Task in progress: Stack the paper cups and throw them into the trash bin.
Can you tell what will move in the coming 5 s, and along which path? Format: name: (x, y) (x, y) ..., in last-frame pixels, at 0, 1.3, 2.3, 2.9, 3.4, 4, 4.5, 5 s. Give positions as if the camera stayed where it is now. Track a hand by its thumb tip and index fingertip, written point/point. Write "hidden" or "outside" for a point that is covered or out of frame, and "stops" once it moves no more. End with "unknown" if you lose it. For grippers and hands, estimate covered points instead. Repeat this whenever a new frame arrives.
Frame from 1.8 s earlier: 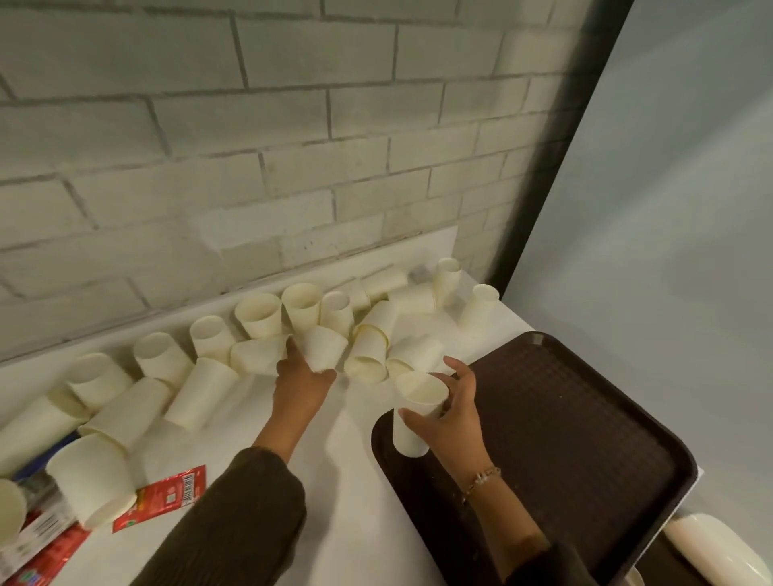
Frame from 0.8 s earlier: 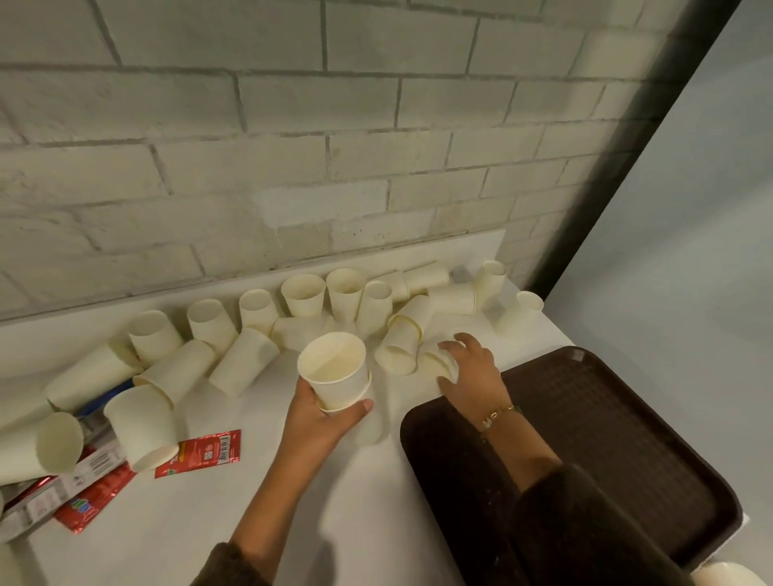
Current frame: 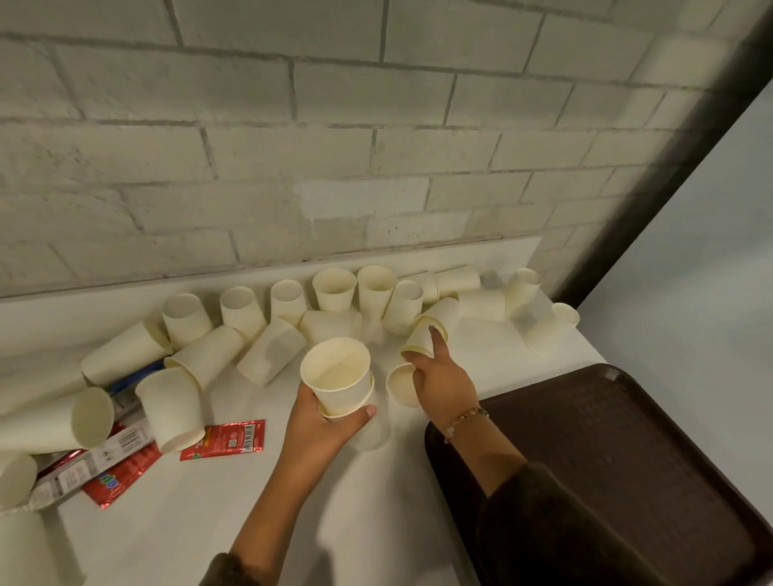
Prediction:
white paper cup: (348, 399) (392, 420) (361, 415) (668, 534) outside outside outside outside
white paper cup: (338, 373) (391, 378) (358, 402) (678, 523) outside outside outside outside
white paper cup: (407, 384) (389, 464) hidden outside outside outside hidden hidden
white paper cup: (422, 341) (392, 444) hidden (631, 522) outside outside hidden hidden
white paper cup: (443, 315) (443, 315) (446, 345) outside outside outside hidden hidden
left hand: (379, 410)/(338, 356) (426, 418)/(389, 342) (397, 433)/(350, 376) outside/(652, 471) outside outside outside outside
right hand: (418, 368)/(403, 350) (413, 412)/(396, 422) (444, 362)/(463, 328) outside outside outside outside outside

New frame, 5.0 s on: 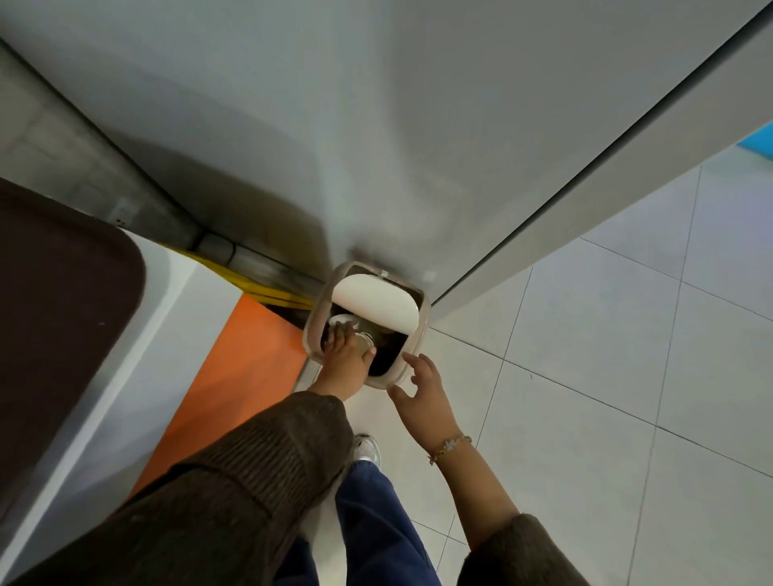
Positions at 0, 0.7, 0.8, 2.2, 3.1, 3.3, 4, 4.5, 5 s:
white paper cup: (360, 343) (338, 363) stops
left hand: (370, 346)/(343, 320) outside unknown
right hand: (387, 384)/(398, 352) (104, 290)/(72, 257) outside outside outside unknown

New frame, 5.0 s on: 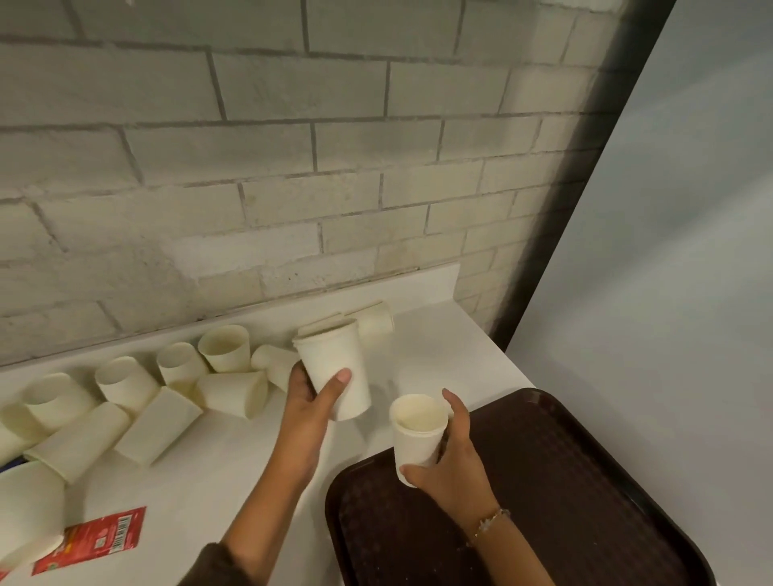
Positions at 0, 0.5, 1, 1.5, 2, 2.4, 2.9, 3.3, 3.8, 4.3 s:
white paper cup: (418, 441) (417, 443) (412, 436) (476, 431) outside outside outside outside stops
white paper cup: (418, 417) (420, 415) (429, 414) (516, 437) outside outside outside hidden hidden hidden
white paper cup: (336, 372) (420, 405) (432, 408) (525, 439) outside outside outside hidden hidden hidden
white paper cup: (327, 341) (421, 393) (437, 399) (537, 440) outside outside outside outside stops
white paper cup: (277, 366) (277, 366) (282, 368) (383, 372) outside outside outside outside outside outside
left hand: (349, 376)/(327, 345) (428, 417)/(422, 372) (307, 392)/(291, 370) (391, 395)/(369, 355) outside/(760, 550) outside outside outside outside outside
right hand: (395, 469)/(439, 389) (388, 452)/(453, 368) (391, 453)/(445, 401) (490, 463)/(503, 448) outside outside outside outside outside outside

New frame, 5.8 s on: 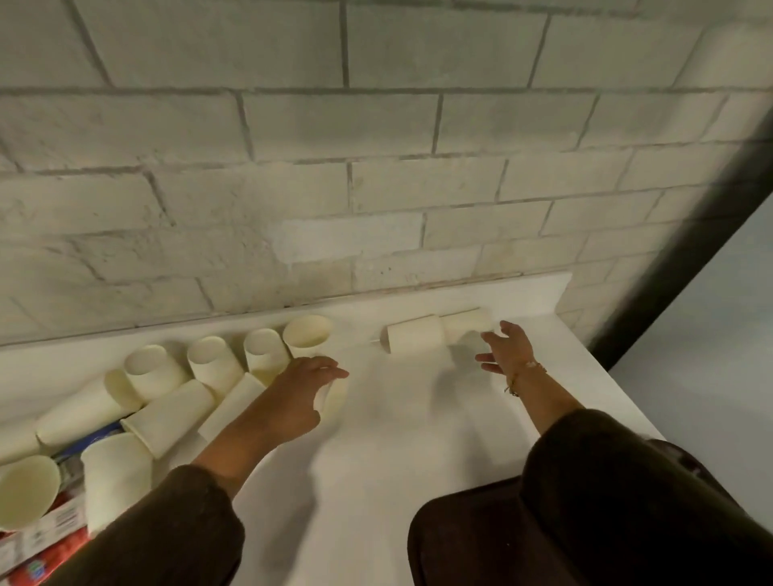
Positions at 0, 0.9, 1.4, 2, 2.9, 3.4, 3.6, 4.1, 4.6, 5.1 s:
white paper cup: (308, 337) (308, 337) (308, 337) (332, 347) (367, 359) (314, 321) (310, 314) (366, 380) (414, 403) (562, 463)
white paper cup: (326, 393) (302, 324) (285, 304) (330, 331) (363, 342) (303, 310) (295, 301) (368, 359) (416, 384) (540, 435)
white paper cup: (414, 335) (414, 335) (414, 335) (406, 385) (377, 384) (328, 359) (328, 357) (366, 404) (405, 432) (582, 503)
white paper cup: (466, 325) (434, 329) (408, 330) (415, 356) (379, 372) (350, 362) (350, 361) (375, 391) (412, 408) (529, 452)
white paper cup: (267, 352) (267, 352) (267, 352) (267, 352) (267, 352) (267, 352) (267, 352) (267, 352) (285, 358) (344, 348)
left hand: (308, 413)/(345, 374) (312, 360)/(295, 356) (302, 324)/(284, 320) (348, 353)/(323, 340) (384, 370)/(358, 362) (331, 333)/(308, 331) (326, 322)/(301, 325) (384, 403)/(361, 384) (273, 370)/(283, 329) (358, 346)/(327, 319)
right hand: (483, 334)/(499, 323) (412, 331)/(436, 339) (391, 338)/(405, 343) (407, 382)/(416, 352) (342, 414)/(392, 345) (328, 373)/(361, 340) (321, 376)/(361, 340) (348, 406)/(393, 338) (380, 420)/(444, 355) (489, 473)/(536, 423)

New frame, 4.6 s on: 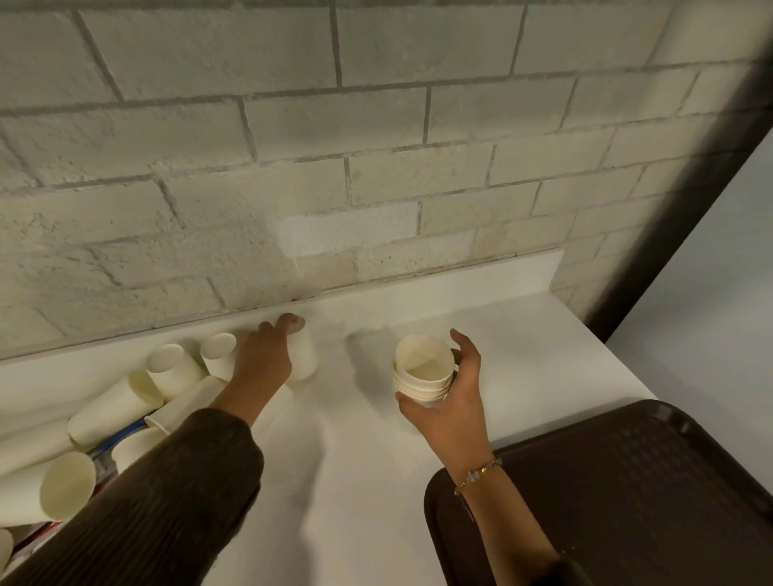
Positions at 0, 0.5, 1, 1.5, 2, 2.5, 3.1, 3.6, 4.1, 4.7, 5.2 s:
white paper cup: (424, 372) (538, 406) outside outside outside outside hidden hidden hidden hidden hidden
white paper cup: (424, 360) (540, 396) outside outside outside outside hidden hidden hidden hidden hidden
white paper cup: (419, 394) (564, 433) outside hidden outside outside hidden hidden hidden hidden hidden
white paper cup: (422, 383) (533, 413) outside outside outside outside hidden hidden hidden hidden hidden
white paper cup: (297, 348) (358, 335) outside outside outside outside outside outside outside outside hidden
left hand: (287, 360)/(293, 321) (366, 331)/(335, 307) (714, 424)/(669, 412) outside outside outside outside outside outside outside outside
right hand: (392, 395)/(448, 332) (496, 434)/(536, 385) outside outside outside outside outside outside outside outside outside

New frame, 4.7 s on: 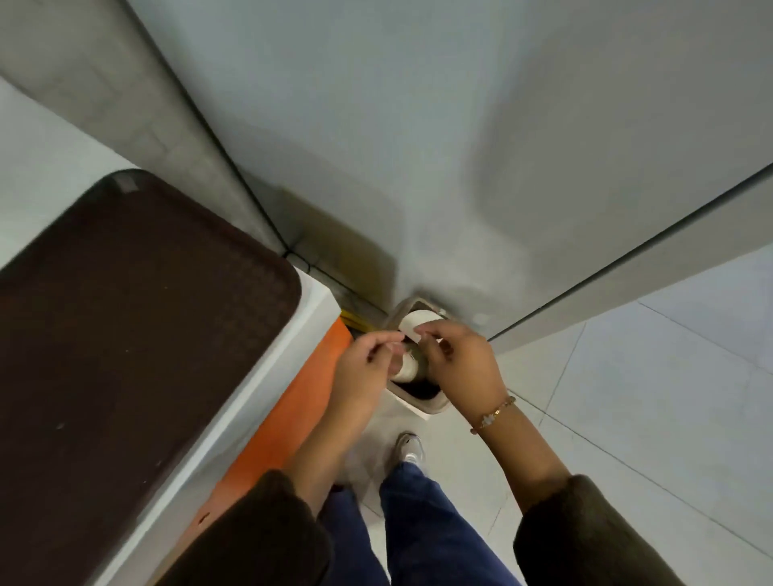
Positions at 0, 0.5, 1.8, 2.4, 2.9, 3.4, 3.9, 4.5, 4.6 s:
left hand: (389, 345)/(406, 336) outside outside outside outside outside outside outside outside
right hand: (423, 336)/(412, 333) (14, 337)/outside outside outside outside outside outside outside outside

